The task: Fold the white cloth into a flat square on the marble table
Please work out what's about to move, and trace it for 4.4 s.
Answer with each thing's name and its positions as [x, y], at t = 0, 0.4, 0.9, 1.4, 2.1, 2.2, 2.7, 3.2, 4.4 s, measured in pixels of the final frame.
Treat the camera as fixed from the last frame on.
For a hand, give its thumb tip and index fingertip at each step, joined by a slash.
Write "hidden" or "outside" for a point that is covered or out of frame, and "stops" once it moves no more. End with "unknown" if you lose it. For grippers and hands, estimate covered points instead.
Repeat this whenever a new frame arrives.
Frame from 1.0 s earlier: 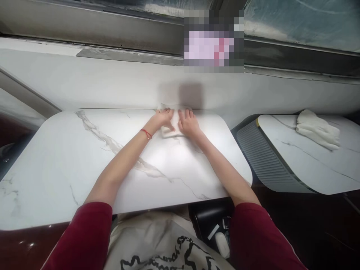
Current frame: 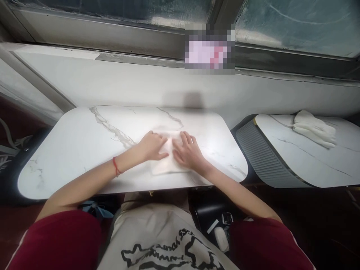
folded white cloth: [171, 154] [155, 175] [140, 138] [136, 120] [135, 117] [134, 119] [120, 164] [88, 162] [79, 135]
left hand: [168, 154]/[162, 148] [158, 173]/[150, 164] [145, 139]/[137, 131] [139, 122]/[134, 115] [134, 118]/[133, 110] [134, 121]/[133, 113] [121, 163]/[119, 150] [81, 163]/[83, 149] [76, 135]/[75, 126]
right hand: [174, 150]/[173, 140] [158, 172]/[157, 153] [145, 136]/[144, 124] [139, 119]/[139, 108] [138, 116]/[140, 109] [138, 119]/[140, 112] [122, 164]/[125, 146] [89, 169]/[87, 151] [83, 138]/[81, 126]

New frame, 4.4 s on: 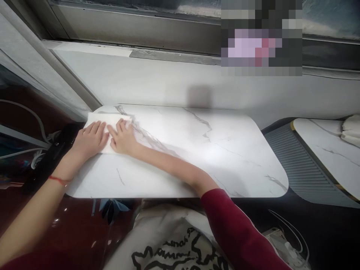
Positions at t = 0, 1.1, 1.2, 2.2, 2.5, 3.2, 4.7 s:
folded white cloth: [108, 133] [126, 138] [130, 131] [142, 119] [152, 150] [165, 171] [176, 116]
left hand: [106, 133]/[103, 123] [127, 139]/[122, 127] [131, 132]/[127, 120] [143, 120]/[140, 115] [156, 146]/[147, 132] [166, 174]/[165, 155] [176, 118]/[176, 107]
right hand: [112, 137]/[109, 124] [128, 145]/[127, 130] [134, 136]/[132, 122] [146, 124]/[145, 114] [160, 151]/[155, 137] [167, 171]/[166, 150] [179, 114]/[178, 105]

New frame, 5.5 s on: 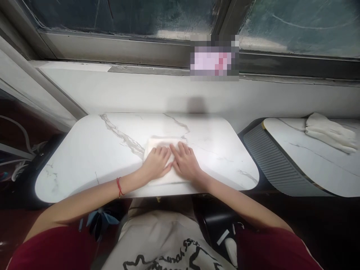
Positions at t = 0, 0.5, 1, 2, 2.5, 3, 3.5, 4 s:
folded white cloth: [168, 160] [177, 168] [183, 136] [184, 122] [187, 129] [204, 160] [230, 178] [222, 144]
left hand: [171, 161]/[168, 150] [181, 169]/[179, 155] [185, 138]/[183, 127] [187, 123]/[184, 114] [188, 131]/[186, 120] [207, 163]/[204, 148] [232, 187]/[234, 169] [226, 147]/[224, 135]
right hand: [174, 159]/[171, 145] [185, 163]/[181, 150] [188, 134]/[185, 124] [191, 119]/[187, 113] [192, 127]/[190, 119] [213, 159]/[210, 147] [239, 182]/[238, 167] [228, 142]/[228, 133]

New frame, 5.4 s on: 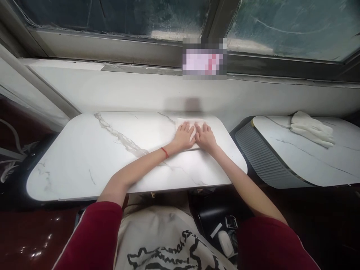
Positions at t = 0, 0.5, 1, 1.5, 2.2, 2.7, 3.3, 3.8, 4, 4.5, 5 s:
folded white cloth: [192, 134] [182, 166] [169, 137] [160, 123] [160, 127] [155, 168] [136, 143] [134, 124] [135, 121] [135, 120] [137, 133]
left hand: [194, 137]/[192, 127] [183, 173]/[183, 157] [170, 141]/[168, 129] [160, 125]/[159, 116] [159, 129]/[159, 120] [152, 172]/[155, 157] [134, 146]/[133, 135] [132, 127]/[132, 119] [133, 122]/[134, 114] [134, 122]/[134, 113] [137, 136]/[136, 126]
right hand: [196, 134]/[195, 123] [185, 165]/[185, 150] [171, 135]/[169, 125] [163, 121]/[161, 112] [163, 125]/[162, 116] [156, 169]/[156, 152] [134, 145]/[136, 132] [133, 125]/[135, 115] [135, 121]/[136, 111] [135, 120]/[137, 112] [139, 134]/[139, 124]

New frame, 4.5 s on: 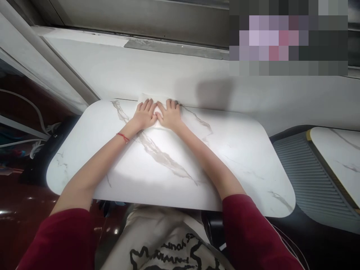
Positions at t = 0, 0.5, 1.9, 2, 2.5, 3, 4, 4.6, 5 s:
folded white cloth: [156, 112] [158, 129] [130, 122] [130, 119] [115, 112] [106, 122] [118, 149] [141, 114] [140, 115]
left hand: [154, 115]/[155, 103] [157, 133]/[156, 119] [123, 122]/[128, 113] [123, 118]/[128, 109] [107, 113]/[112, 103] [98, 116]/[105, 113] [116, 133]/[115, 137] [141, 105]/[142, 104] [139, 108]/[141, 107]
right hand: [156, 112]/[159, 102] [160, 131]/[161, 117] [128, 129]/[131, 114] [128, 124]/[131, 110] [112, 116]/[116, 103] [104, 129]/[109, 113] [117, 153]/[124, 135] [144, 117]/[146, 106] [145, 118]/[147, 108]

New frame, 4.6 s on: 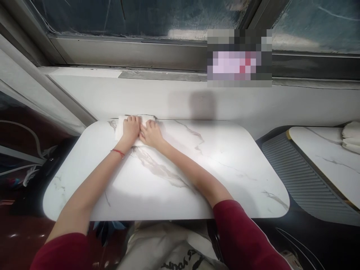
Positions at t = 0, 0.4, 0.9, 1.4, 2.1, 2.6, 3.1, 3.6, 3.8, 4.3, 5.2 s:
folded white cloth: [137, 130] [136, 132] [152, 171] [165, 190] [169, 134] [171, 132] [170, 130] [175, 145] [185, 177] [198, 144] [196, 128]
left hand: [136, 123]/[137, 122] [135, 125]/[136, 124] [154, 161]/[152, 163] [163, 183]/[166, 168] [168, 131]/[168, 125] [168, 129]/[169, 123] [169, 127]/[169, 122] [175, 144]/[172, 135] [188, 178]/[185, 163] [198, 145]/[196, 135] [197, 130]/[194, 122]
right hand: [140, 134]/[141, 123] [141, 135]/[142, 125] [155, 179]/[158, 163] [168, 183]/[165, 166] [171, 131]/[170, 122] [172, 129]/[169, 121] [174, 126]/[171, 119] [179, 143]/[176, 133] [190, 176]/[187, 160] [200, 142]/[198, 132] [201, 127]/[199, 119]

